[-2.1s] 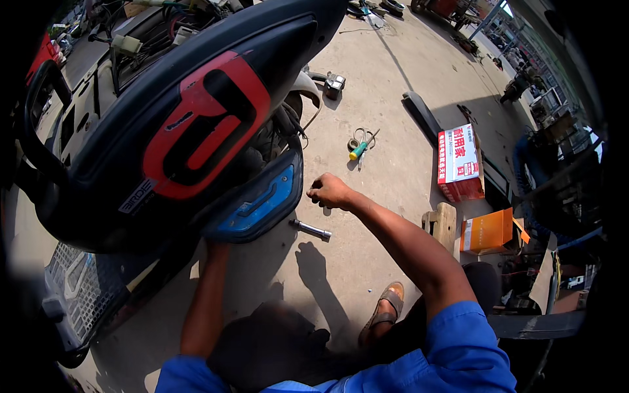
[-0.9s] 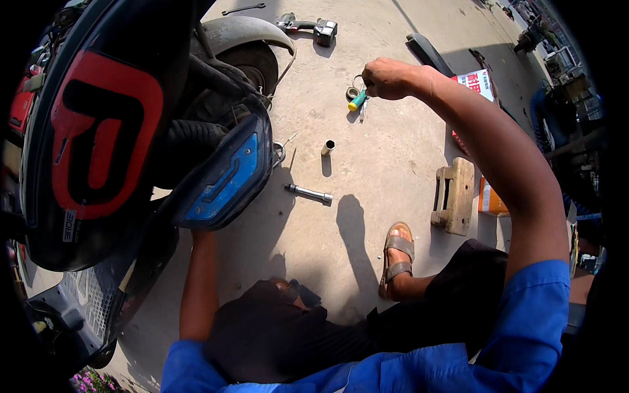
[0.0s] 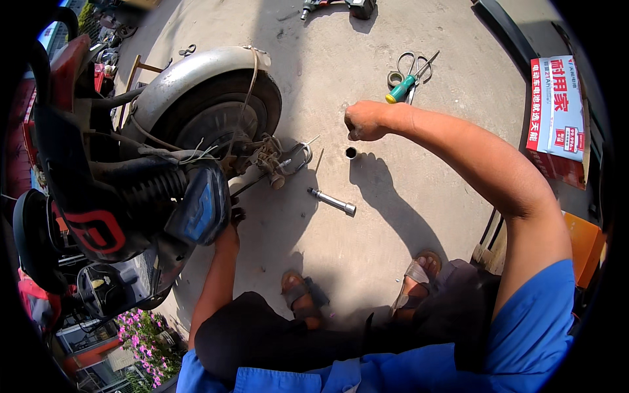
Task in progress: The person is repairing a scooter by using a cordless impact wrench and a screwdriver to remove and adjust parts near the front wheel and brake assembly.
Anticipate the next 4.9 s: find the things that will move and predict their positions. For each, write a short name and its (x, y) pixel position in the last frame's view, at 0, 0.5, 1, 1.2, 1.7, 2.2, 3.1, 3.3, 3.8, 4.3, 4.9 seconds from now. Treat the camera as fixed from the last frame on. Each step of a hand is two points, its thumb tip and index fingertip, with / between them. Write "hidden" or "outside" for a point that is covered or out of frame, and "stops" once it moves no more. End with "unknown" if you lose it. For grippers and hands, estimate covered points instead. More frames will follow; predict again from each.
left hand: (226, 203)/(223, 194) (256, 243)/(260, 242) (271, 250)/(275, 252) (275, 252)/(278, 253) (317, 261)/(320, 259) (370, 206)/(371, 208) (322, 223)/(328, 219) (306, 241)/(311, 241) (298, 279)/(301, 283) (304, 292)/(309, 297) (308, 296)/(313, 301)
right hand: (353, 137)/(358, 131) (326, 145)/(333, 140) (327, 151)/(331, 145) (331, 144)/(334, 140) (312, 152)/(310, 151) (376, 106)/(383, 102) outside (354, 2)/outside outside outside outside

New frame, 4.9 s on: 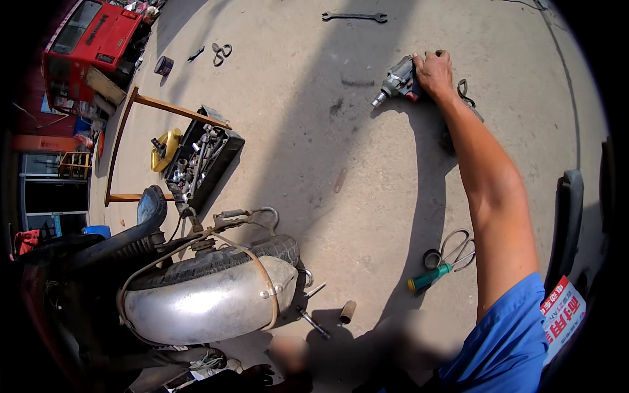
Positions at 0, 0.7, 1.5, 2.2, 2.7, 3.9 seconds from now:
cordless impact wrench: (421, 88) (426, 94) (456, 263) (336, 374) (334, 366) (361, 357)
short metal socket: (378, 100) (380, 100) (424, 217) (274, 352) (282, 335) (261, 350)
small metal axle nut: (429, 54) hidden hidden hidden hidden (469, 195)
left hand: (269, 362)/(272, 362) (272, 363)/(275, 362) (264, 360)/(274, 344) (291, 357)/(303, 328) (282, 336)/(281, 328) (218, 354)/(196, 335)
right hand: (414, 55)/(427, 57) (418, 101)/(423, 89) (455, 249)/(465, 243) (338, 369)/(352, 357) (333, 360)/(342, 355) (462, 193)/(463, 187)

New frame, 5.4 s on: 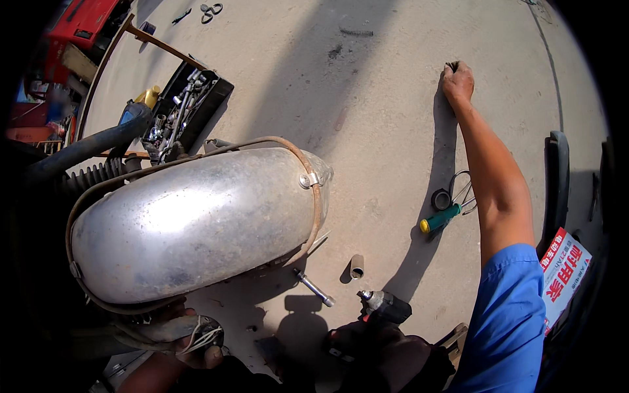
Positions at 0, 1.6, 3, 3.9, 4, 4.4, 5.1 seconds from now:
blue and black scooter side cover: (204, 336) (195, 309) (196, 308) (206, 307) (209, 307) (203, 305) (199, 303)
left hand: (217, 351)/(200, 327) (228, 323)/(204, 307) (229, 321)/(205, 311) (216, 318)/(195, 310) (216, 319)/(194, 310) (214, 317)/(193, 310) (211, 315)/(188, 304)
right hand: (446, 65)/(453, 67) (259, 241)/(254, 244) (267, 234)/(259, 240) (234, 242)/(238, 229) (233, 240)/(237, 226) (231, 239)/(234, 230) (228, 251)/(232, 251)

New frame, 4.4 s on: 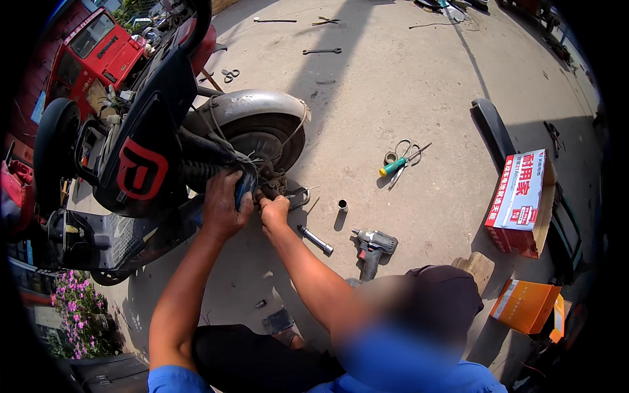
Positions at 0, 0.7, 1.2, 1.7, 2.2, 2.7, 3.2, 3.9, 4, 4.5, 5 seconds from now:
blue and black scooter side cover: (242, 189) (239, 190) (240, 189) (240, 189) (238, 199) (232, 201) (234, 200) (237, 197) stops
left hand: (247, 195)/(240, 174) (245, 196)/(236, 176) (246, 196)/(237, 175) (244, 197)/(236, 175) (240, 178)/(229, 171) (236, 170)/(231, 163) (231, 167)/(223, 143) stops
right hand: (256, 191)/(258, 188) (255, 193)/(256, 199) (257, 183)/(257, 193) (258, 183)/(258, 196) (254, 185)/(255, 201) (254, 186)/(253, 194) (253, 186)/(252, 190) (256, 189)/(252, 187) (255, 194)/(251, 190) (256, 194)/(251, 195) (256, 186)/(252, 189)

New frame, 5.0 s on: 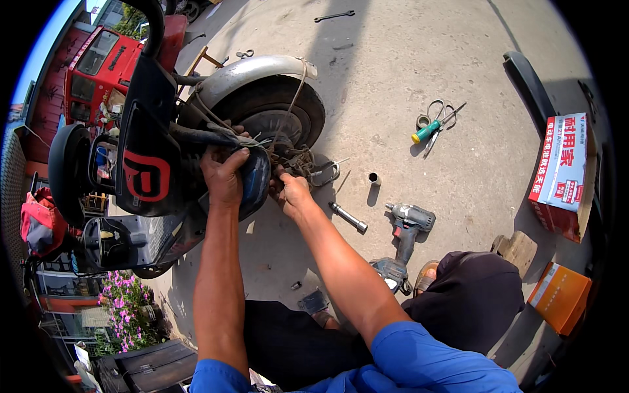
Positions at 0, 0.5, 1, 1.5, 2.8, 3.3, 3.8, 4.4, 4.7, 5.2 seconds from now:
right hand: (278, 166)/(274, 169) (280, 164)/(277, 172) (282, 164)/(276, 170) (283, 165)/(279, 166) (279, 164)/(268, 164) (285, 168)/(274, 174) (283, 166)/(276, 176) stops

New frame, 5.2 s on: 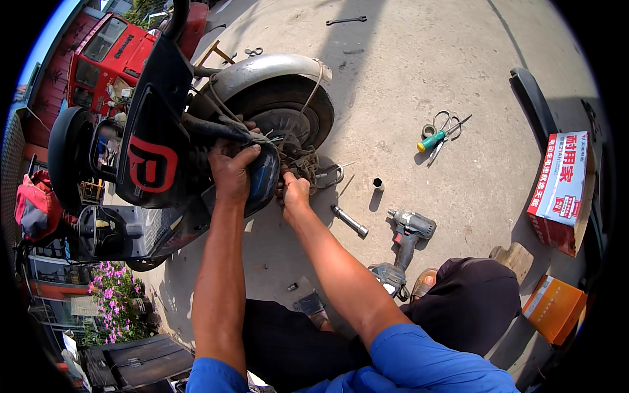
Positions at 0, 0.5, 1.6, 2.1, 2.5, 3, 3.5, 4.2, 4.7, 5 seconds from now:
long deep metal socket: (378, 185) (378, 185) (378, 185) (378, 185) (378, 185) (378, 185) (378, 185) (402, 161) (369, 168) (299, 187)
right hand: (287, 164)/(280, 180) (285, 165)/(282, 183) (285, 163)/(286, 181) (288, 163)/(283, 180) (284, 164)/(279, 176) (283, 162)/(280, 177) (373, 190)/(354, 189) (395, 164)/(409, 165) (367, 168)/(371, 177) (297, 185)/(305, 188)

